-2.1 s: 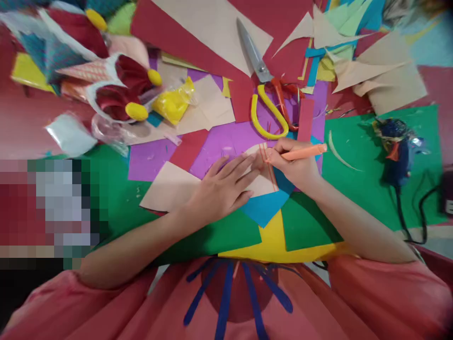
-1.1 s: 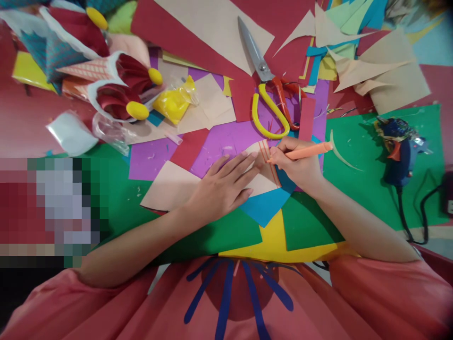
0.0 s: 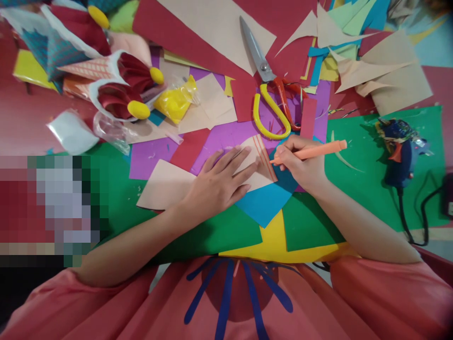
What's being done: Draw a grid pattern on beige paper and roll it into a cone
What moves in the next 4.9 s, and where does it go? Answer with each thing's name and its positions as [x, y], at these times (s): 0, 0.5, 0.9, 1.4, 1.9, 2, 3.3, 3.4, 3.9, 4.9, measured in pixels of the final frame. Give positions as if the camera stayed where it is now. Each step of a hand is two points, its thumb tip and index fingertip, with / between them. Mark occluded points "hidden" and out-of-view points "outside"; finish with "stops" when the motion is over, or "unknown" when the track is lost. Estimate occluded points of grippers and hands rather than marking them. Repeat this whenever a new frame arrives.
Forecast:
orange marker pen: [309, 153] [297, 158] [301, 154] [298, 158] [297, 158] [301, 154] [298, 157] [297, 158] [295, 159] [304, 151]
beige paper with orange lines: [252, 166] [252, 166] [252, 166] [249, 162] [250, 161] [249, 161] [249, 161] [249, 161] [249, 161] [259, 181]
left hand: [249, 183]/[257, 163] [250, 185]/[258, 167] [251, 187]/[258, 167] [251, 188]/[257, 168] [251, 188]/[256, 168] [251, 188]/[257, 168] [251, 188]/[257, 167] [252, 188]/[256, 167] [250, 188]/[257, 167] [254, 198]/[267, 182]
right hand: [276, 147]/[288, 163] [265, 152]/[284, 166] [269, 154]/[283, 169] [265, 152]/[280, 166] [266, 156]/[283, 169] [268, 155]/[283, 167] [269, 158]/[286, 168] [268, 157]/[286, 167] [268, 162]/[285, 173] [272, 143]/[285, 158]

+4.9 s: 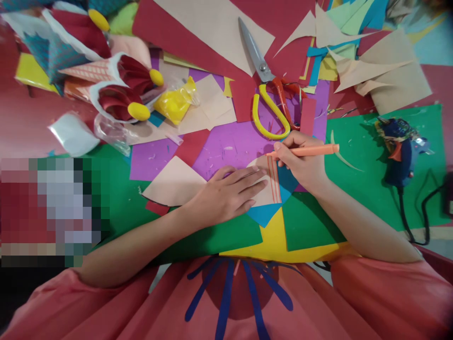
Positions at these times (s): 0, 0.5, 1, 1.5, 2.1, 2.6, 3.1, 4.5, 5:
orange marker pen: [304, 151] [300, 152] [299, 152] [306, 149] [295, 152] [301, 152] [294, 153] stops
beige paper with orange lines: [259, 181] [259, 182] [259, 182] [258, 176] [258, 175] stops
left hand: [254, 198]/[267, 182] [256, 199]/[267, 182] [256, 199]/[266, 182] [254, 195]/[264, 176] [254, 194]/[265, 176] [254, 195]/[264, 176] [253, 193]/[263, 173] [253, 192]/[259, 169] [252, 191]/[260, 168]
right hand: [271, 143]/[285, 158] [271, 145]/[283, 158] [271, 145]/[284, 158] [274, 140]/[281, 150] [267, 147]/[276, 156] [271, 146]/[284, 158] [267, 149]/[277, 158] [269, 147]/[283, 161] [267, 152]/[281, 163]

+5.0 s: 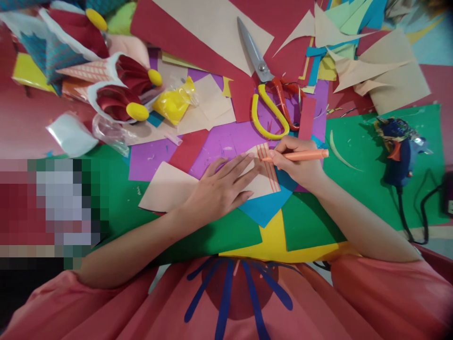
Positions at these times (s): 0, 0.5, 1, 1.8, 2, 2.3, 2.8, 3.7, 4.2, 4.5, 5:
orange marker pen: [295, 156] [303, 153] [306, 151] [293, 156] [294, 156] [295, 156] [294, 156] [296, 157] [299, 156] [298, 156] [295, 158]
beige paper with orange lines: [256, 173] [255, 172] [252, 168] [252, 167] [252, 168] [251, 168] [251, 167] [249, 165] stops
left hand: [252, 191]/[260, 168] [252, 193]/[258, 169] [252, 193]/[256, 162] [252, 193]/[258, 162] [252, 193]/[257, 162] stops
right hand: [266, 152]/[281, 163] [273, 151]/[287, 161] [274, 145]/[284, 157] [265, 152]/[277, 164] [266, 153]/[280, 164] [266, 154]/[284, 164] [267, 152]/[281, 164] [266, 152]/[280, 165] [268, 155]/[286, 166] [268, 152]/[282, 165] [265, 155]/[281, 168]

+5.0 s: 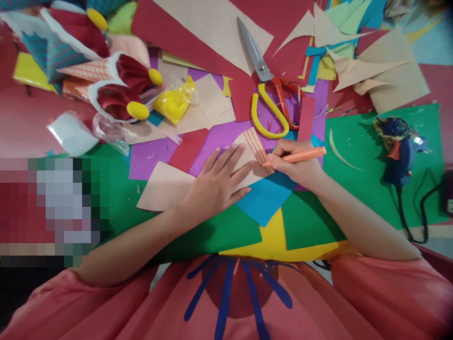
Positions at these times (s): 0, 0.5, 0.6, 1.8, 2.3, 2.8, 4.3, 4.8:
orange marker pen: [294, 157] [295, 156] [294, 156] [296, 158] [300, 153] [303, 152] [302, 151] [294, 153]
beige paper with orange lines: [248, 161] [248, 162] [248, 162] [248, 162] [248, 162] [260, 181] [261, 181] [259, 174]
left hand: [250, 188]/[254, 163] [250, 188]/[254, 163] [250, 188]/[254, 163] [250, 188]/[254, 163] [250, 187]/[254, 163] [255, 215]/[267, 187] [256, 211]/[267, 185] [256, 205]/[264, 178]
right hand: [265, 154]/[281, 167] [266, 152]/[281, 164] [265, 152]/[282, 165] [266, 161]/[285, 171] [269, 152]/[284, 163] [272, 145]/[282, 155] [274, 149]/[286, 160] [267, 150]/[273, 156]

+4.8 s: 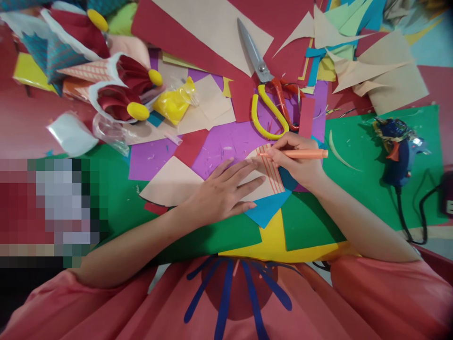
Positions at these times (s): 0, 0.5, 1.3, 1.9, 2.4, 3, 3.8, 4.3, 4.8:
orange marker pen: [294, 154] [293, 155] [293, 156] [301, 152] [295, 154] [299, 156] [297, 159] [301, 160] [294, 161]
beige paper with orange lines: [259, 175] [259, 174] [259, 174] [258, 170] [258, 170] [258, 170] [258, 170] [253, 165] [253, 164]
left hand: [256, 205]/[264, 179] [255, 204]/[263, 179] [256, 204]/[264, 179] [255, 200]/[262, 175] [254, 200]/[261, 175] [253, 199]/[261, 175] [253, 199]/[259, 176] [251, 192]/[255, 171] [252, 193]/[256, 170]
right hand: [267, 150]/[273, 157] [268, 152]/[276, 161] [268, 151]/[276, 161] [269, 148]/[283, 158] [269, 151]/[279, 161] [272, 152]/[286, 164] [268, 160]/[285, 170] [271, 154]/[268, 161] [259, 160]/[278, 171]

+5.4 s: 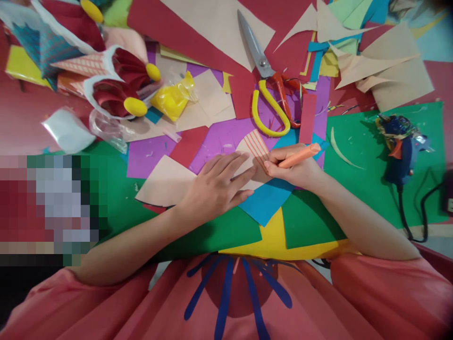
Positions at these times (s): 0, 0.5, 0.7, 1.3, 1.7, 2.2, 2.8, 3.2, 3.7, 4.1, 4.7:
orange marker pen: [294, 160] [292, 161] [292, 161] [308, 150] [312, 153] [302, 153] [300, 154] [300, 154] [316, 149] [300, 152] [295, 153]
beige paper with orange lines: [253, 162] [253, 163] [253, 163] [253, 162] [269, 186] [269, 187] [269, 186] [269, 186] [268, 180] [265, 173] [265, 172]
left hand: [250, 190]/[257, 168] [250, 189]/[256, 168] [250, 189]/[257, 167] [250, 189]/[256, 169] [259, 213]/[270, 189] [260, 213]/[271, 189] [259, 213]/[270, 189] [259, 212]/[270, 189] [257, 207]/[267, 185] [255, 200]/[264, 177] [256, 201]/[264, 178]
right hand: [263, 164]/[284, 171] [266, 168]/[288, 170] [266, 168]/[288, 171] [269, 149]/[279, 167] [274, 147]/[281, 159] [268, 149]/[282, 159] [268, 150]/[282, 161] [268, 152]/[283, 162] [277, 143]/[285, 159] [267, 147]/[276, 156] [265, 149]/[279, 160]

